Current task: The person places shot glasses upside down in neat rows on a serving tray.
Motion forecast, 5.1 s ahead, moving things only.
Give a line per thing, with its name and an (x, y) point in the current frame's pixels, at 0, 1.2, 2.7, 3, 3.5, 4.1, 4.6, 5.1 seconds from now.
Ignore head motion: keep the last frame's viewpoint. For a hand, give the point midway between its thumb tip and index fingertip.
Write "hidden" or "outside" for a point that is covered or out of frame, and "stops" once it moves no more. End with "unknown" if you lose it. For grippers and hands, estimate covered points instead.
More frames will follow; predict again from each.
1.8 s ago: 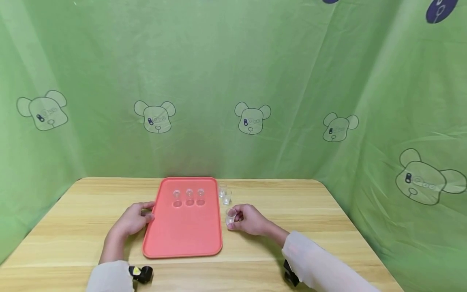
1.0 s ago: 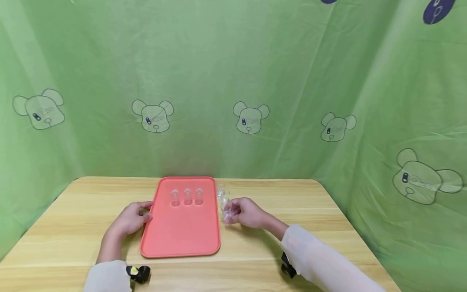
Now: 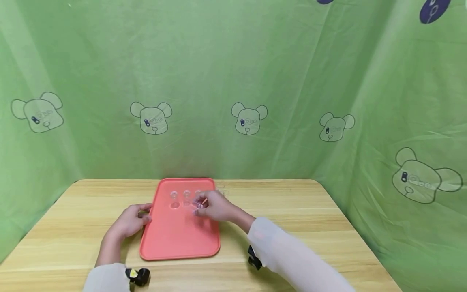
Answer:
clear shot glass: (196, 207) (177, 208) (173, 213) stops
right hand: (206, 209) (188, 203) (185, 207) (187, 203) (200, 195) (216, 187) (232, 188) (238, 190)

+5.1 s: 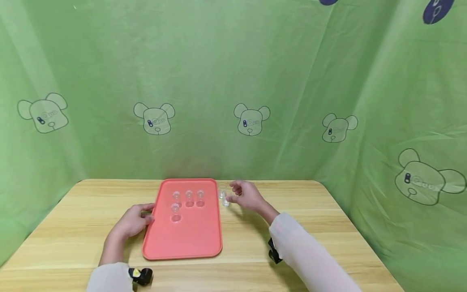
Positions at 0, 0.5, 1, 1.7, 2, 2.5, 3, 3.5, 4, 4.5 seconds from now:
clear shot glass: (227, 200) (227, 198) (227, 199) (227, 199) (226, 199) (224, 196) (213, 196) (205, 198) (201, 200) (197, 201)
right hand: (240, 191) (238, 198) (238, 200) (237, 201) (236, 200) (233, 199) (224, 199) (215, 201) (210, 199) (207, 200)

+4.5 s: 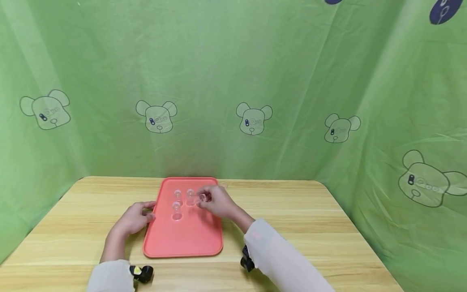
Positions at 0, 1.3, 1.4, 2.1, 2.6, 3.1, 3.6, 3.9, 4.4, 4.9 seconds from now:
clear shot glass: (198, 200) (191, 209) stops
right hand: (209, 199) (202, 208) (202, 208) (201, 208) (209, 203) (226, 199) (238, 193) (239, 190) stops

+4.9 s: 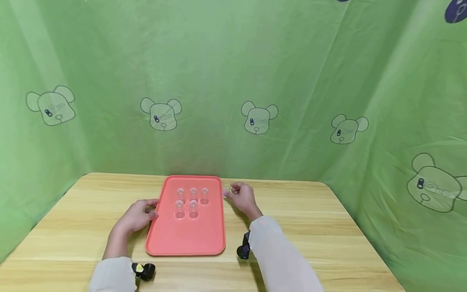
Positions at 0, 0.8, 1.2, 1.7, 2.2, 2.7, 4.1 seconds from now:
clear shot glass: (226, 191) (227, 191) (231, 188) (231, 188) (229, 189) (223, 197) (214, 207)
right hand: (239, 188) (238, 189) (241, 187) (241, 188) (238, 189) (234, 198) (225, 207)

